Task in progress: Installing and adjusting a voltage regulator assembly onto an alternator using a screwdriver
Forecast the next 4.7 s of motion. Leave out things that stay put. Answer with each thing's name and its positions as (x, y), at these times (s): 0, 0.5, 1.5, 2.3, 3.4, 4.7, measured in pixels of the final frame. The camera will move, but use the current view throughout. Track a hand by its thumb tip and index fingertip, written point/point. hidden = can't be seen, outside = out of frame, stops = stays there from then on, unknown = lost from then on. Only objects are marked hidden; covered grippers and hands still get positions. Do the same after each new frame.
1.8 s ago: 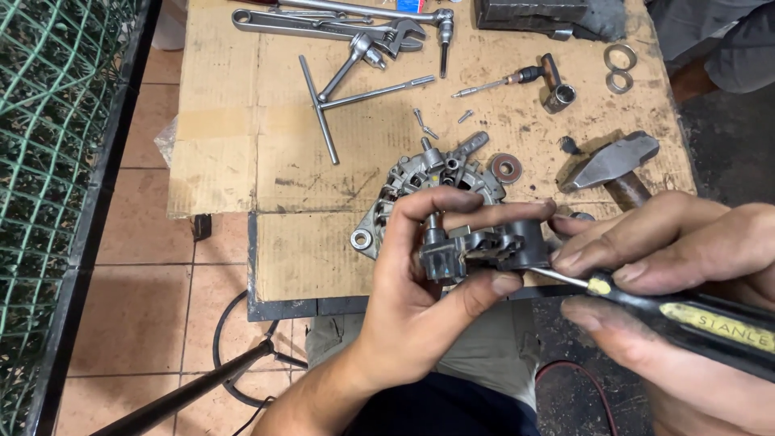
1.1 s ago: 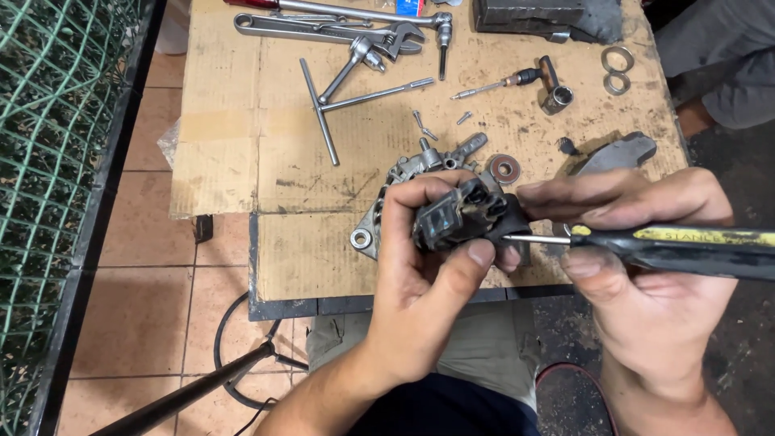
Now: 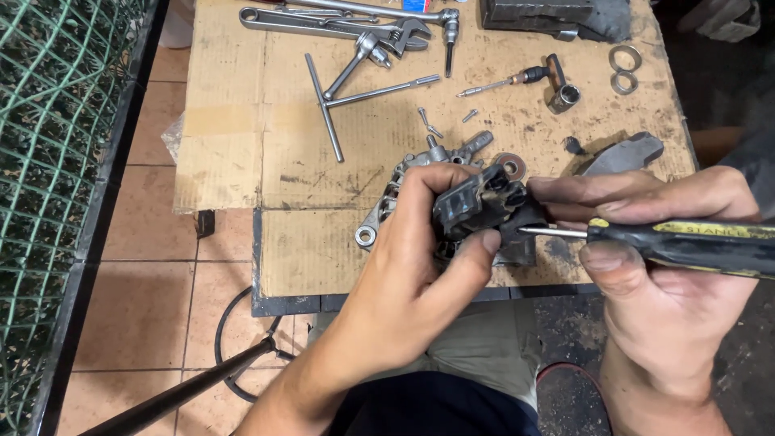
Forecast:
black and yellow Stanley screwdriver: (660, 240) (659, 249) (650, 226) (647, 232) (660, 256) (664, 288)
black voltage regulator assembly: (487, 206) (486, 210) (481, 211) (482, 224) (486, 227) (493, 233)
left hand: (486, 237)/(470, 190) (491, 245)/(466, 199) (492, 238)/(480, 217) (494, 259)/(474, 207) (498, 254)/(484, 214) (497, 265)/(490, 196)
right hand: (593, 249)/(627, 214) (596, 260)/(634, 223) (581, 235)/(621, 202) (580, 250)/(616, 209) (604, 269)/(628, 222) (602, 297)/(624, 252)

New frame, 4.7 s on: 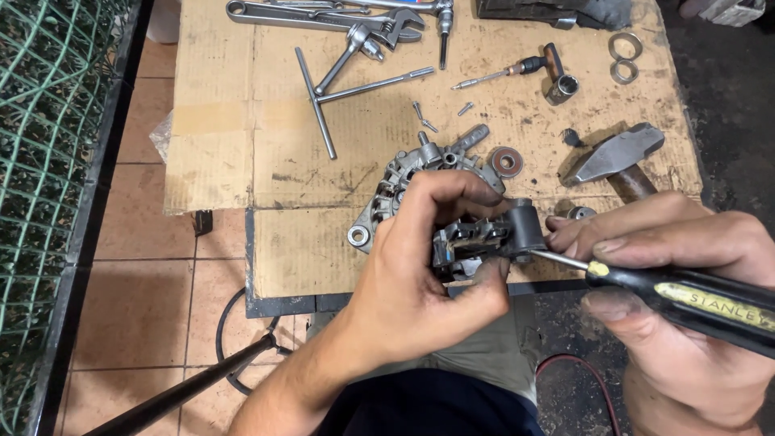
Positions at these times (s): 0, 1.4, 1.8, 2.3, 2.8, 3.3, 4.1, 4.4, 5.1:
black and yellow Stanley screwdriver: (664, 293) (654, 298) (652, 293) (659, 253) (674, 256) (711, 304) (712, 336) (716, 324) (692, 278)
black voltage regulator assembly: (487, 236) (488, 235) (486, 230) (488, 219) (492, 227) (506, 239) (522, 237) (518, 232) (503, 214)
left hand: (491, 269)/(483, 198) (496, 263)/(481, 188) (496, 260)/(480, 185) (492, 246)/(481, 181) (500, 252)/(493, 195) (516, 268)/(502, 201) (542, 272)/(521, 202) (538, 265)/(519, 197) (523, 245)/(503, 186)
right hand: (600, 302)/(622, 255) (590, 311)/(617, 265) (590, 302)/(615, 264) (596, 265)/(625, 222) (616, 262)/(632, 221) (643, 309)/(664, 257) (643, 327)/(679, 284) (654, 317)/(685, 271) (634, 280)/(642, 244)

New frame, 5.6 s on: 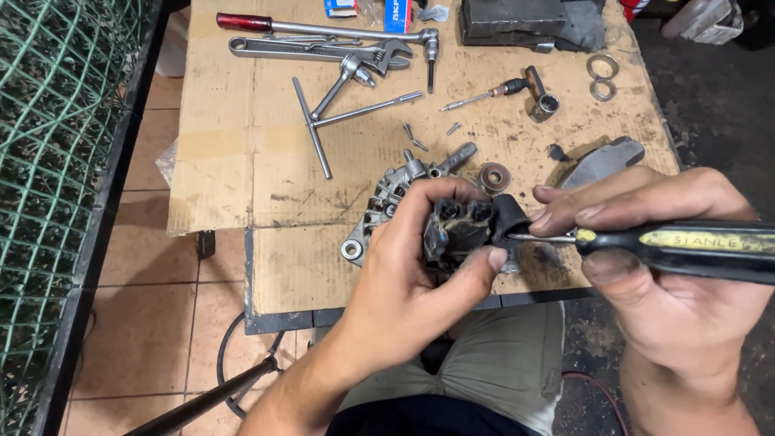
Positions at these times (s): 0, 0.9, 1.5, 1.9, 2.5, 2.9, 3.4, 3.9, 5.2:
black and yellow Stanley screwdriver: (644, 245) (611, 276) (608, 250) (615, 244) (630, 276) (626, 268) (634, 275) (630, 268) (619, 208)
black voltage regulator assembly: (472, 225) (472, 239) (481, 240) (475, 234) (470, 231) (474, 235) stops
right hand: (602, 265)/(600, 218) (592, 295)/(611, 236) (599, 274)/(621, 230) (606, 274)/(628, 226) (624, 309)/(620, 259) (623, 305)/(615, 251) (631, 313)/(635, 261) (631, 307)/(629, 256) (603, 237)/(608, 198)

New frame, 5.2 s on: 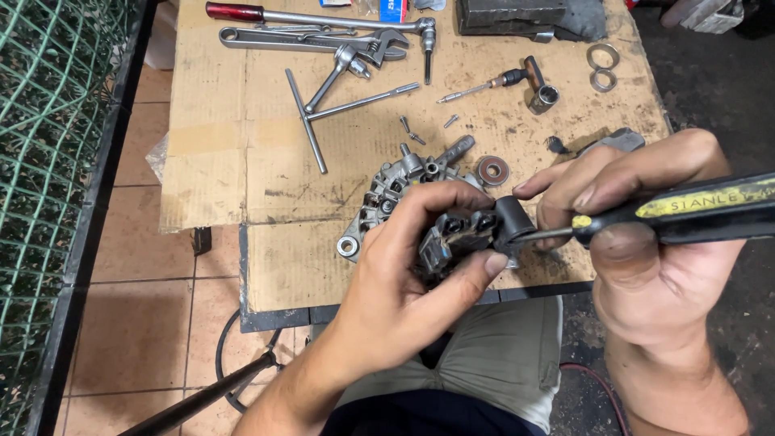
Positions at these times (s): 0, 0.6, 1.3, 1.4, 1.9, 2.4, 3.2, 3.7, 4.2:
black and yellow Stanley screwdriver: (638, 217) (690, 238) (526, 154) (507, 151) stops
black voltage regulator assembly: (472, 234) (416, 215) (390, 202) (412, 193) (457, 176) (455, 183) (452, 186) (459, 187) (459, 184)
left hand: (494, 261)/(476, 202) (433, 242)/(438, 171) (406, 221)/(415, 157) (423, 210)/(438, 154) (440, 184)/(454, 150) (409, 212)/(417, 176) (422, 224)/(427, 199) (436, 225)/(425, 202) (430, 218)/(430, 152)
right hand: (607, 236)/(611, 193) (702, 269)/(653, 212) (521, 168)/(538, 132) (528, 149)/(540, 120) (482, 198)/(475, 140) (471, 218)/(481, 157) (478, 236)/(470, 182) (476, 240)/(482, 171) (498, 198)/(488, 161)

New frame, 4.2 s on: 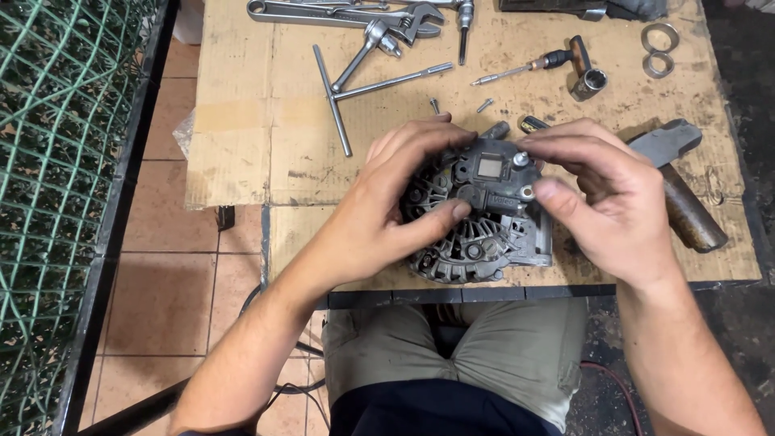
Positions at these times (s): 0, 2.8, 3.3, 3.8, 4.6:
silver alternator: (465, 224) (460, 216) (468, 219) (470, 223) (457, 198)
left hand: (464, 210)/(468, 139) (475, 280)/(408, 189) (473, 279)/(460, 207) (474, 281)/(476, 193) (488, 263)/(455, 187)

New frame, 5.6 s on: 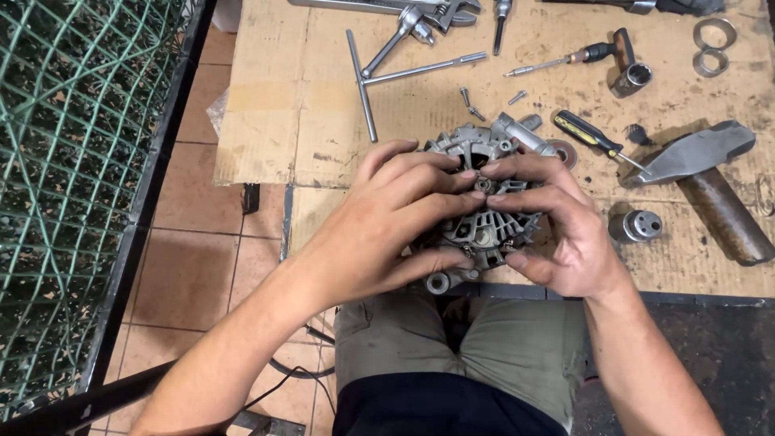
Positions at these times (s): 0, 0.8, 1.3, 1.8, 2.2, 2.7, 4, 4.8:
silver alternator: (480, 203) (473, 205) (468, 206) stops
left hand: (470, 269)/(477, 198) (489, 276)/(475, 197) (453, 266)/(444, 217) (465, 242)/(437, 242) (450, 249)/(438, 246) (454, 260)/(441, 232) (443, 271)/(435, 244) (486, 294)/(441, 271)
right hand: (509, 259)/(497, 203) (531, 236)/(501, 203) (513, 240)/(500, 197) (515, 238)/(502, 194) (517, 240)/(504, 194) (518, 238)/(502, 194) (515, 239)/(501, 193) (554, 262)/(571, 242)

